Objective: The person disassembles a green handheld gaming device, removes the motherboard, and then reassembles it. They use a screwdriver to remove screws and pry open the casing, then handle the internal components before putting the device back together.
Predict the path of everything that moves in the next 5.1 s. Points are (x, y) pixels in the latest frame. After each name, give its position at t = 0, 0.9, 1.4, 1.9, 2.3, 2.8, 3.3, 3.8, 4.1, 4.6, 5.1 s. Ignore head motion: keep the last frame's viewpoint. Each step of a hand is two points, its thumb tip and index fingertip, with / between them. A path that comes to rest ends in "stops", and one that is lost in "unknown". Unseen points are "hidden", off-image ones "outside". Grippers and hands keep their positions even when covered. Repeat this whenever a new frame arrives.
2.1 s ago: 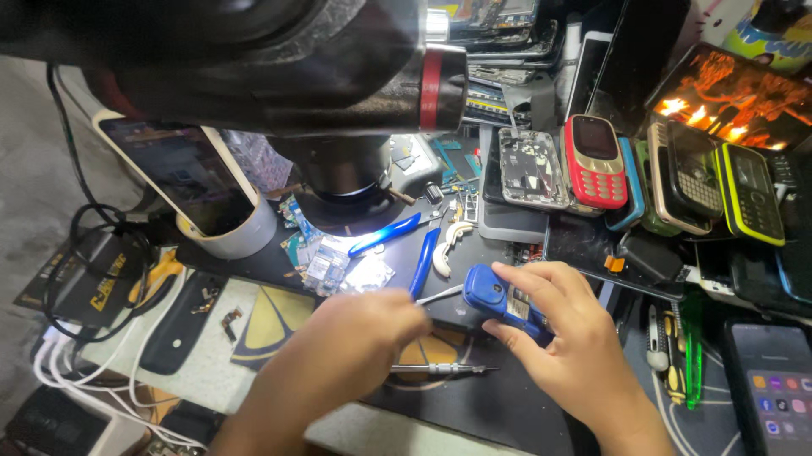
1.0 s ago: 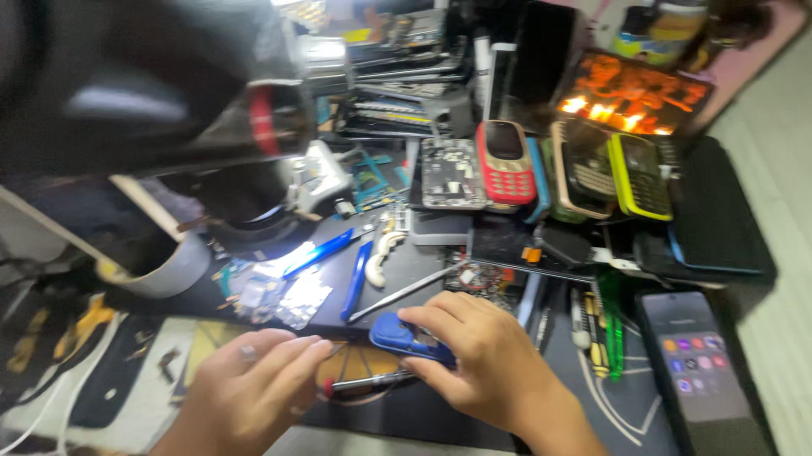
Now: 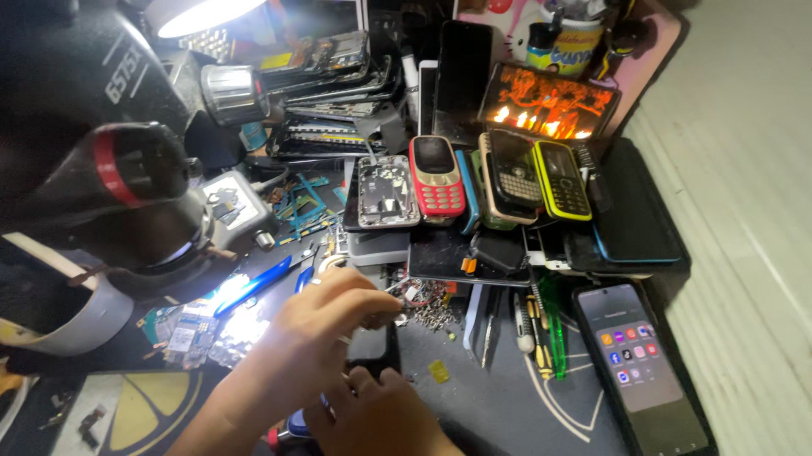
blue keypad phone: (304, 422) (330, 403) (345, 392) (403, 373) (433, 343) (440, 435) (439, 423) (438, 411) (435, 391) (429, 394) (429, 405)
silver screwdriver with red cap: (279, 438) (279, 438) (279, 438) (279, 438) (279, 438) (279, 438) (279, 438) (279, 438) (279, 438) (325, 403) hidden
left hand: (352, 337)/(392, 309) (439, 385)/(457, 372) (313, 391)/(333, 364) (224, 430)/(230, 395) (226, 424)/(237, 394) (333, 415)/(346, 389) (410, 401)/(406, 397) (229, 408)/(246, 383) (323, 431)/(336, 401) (307, 424)/(325, 395) (363, 384)/(385, 353)
right hand: (326, 418)/(327, 396) (349, 410)/(337, 388) (387, 404)/(367, 380) (418, 384)/(400, 346) (423, 373)/(423, 318) (455, 452)/(421, 400) outside/(426, 409) (438, 450)/(427, 387) (428, 426)/(429, 363) (428, 432)/(426, 359) (447, 443)/(443, 373)

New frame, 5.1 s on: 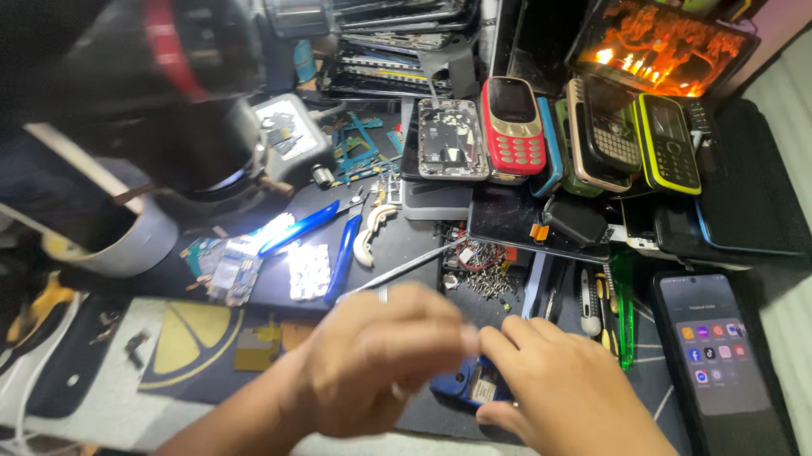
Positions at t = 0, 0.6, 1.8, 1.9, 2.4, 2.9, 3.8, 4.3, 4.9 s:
blue keypad phone: (472, 381) (487, 386) (471, 373) (470, 375) (467, 375) (466, 377) (486, 396) (488, 396) (492, 376)
left hand: (425, 358)/(463, 331) (426, 368)/(455, 343) (459, 336)/(479, 302) (459, 338)/(482, 303) (445, 347)/(474, 317) (438, 342)/(466, 300) (435, 370)/(459, 343) (435, 374)/(451, 348) (446, 392)/(452, 371)
right hand: (487, 423)/(491, 351) (485, 414)/(490, 350) (489, 412)/(486, 350) (489, 412)/(483, 349) (490, 414)/(484, 349) (492, 417)/(481, 352) (485, 421)/(485, 346) (486, 420)/(489, 343) (501, 413)/(489, 337)

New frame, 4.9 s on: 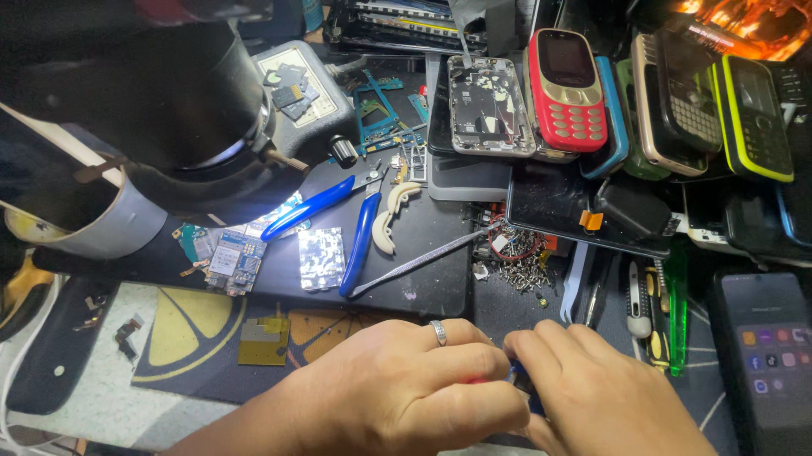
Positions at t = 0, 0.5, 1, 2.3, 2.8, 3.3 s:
blue keypad phone: (523, 384) (509, 396) (499, 389) (514, 383) (509, 378) (509, 378)
left hand: (490, 428)/(501, 406) (486, 401)/(517, 374) (489, 371)/(525, 338) (471, 416)/(501, 393) (474, 384)/(502, 360) (465, 397)/(498, 377)
right hand: (531, 425)/(521, 341) (513, 423)/(524, 361) (515, 425)/(508, 349) (511, 419)/(524, 362) stops

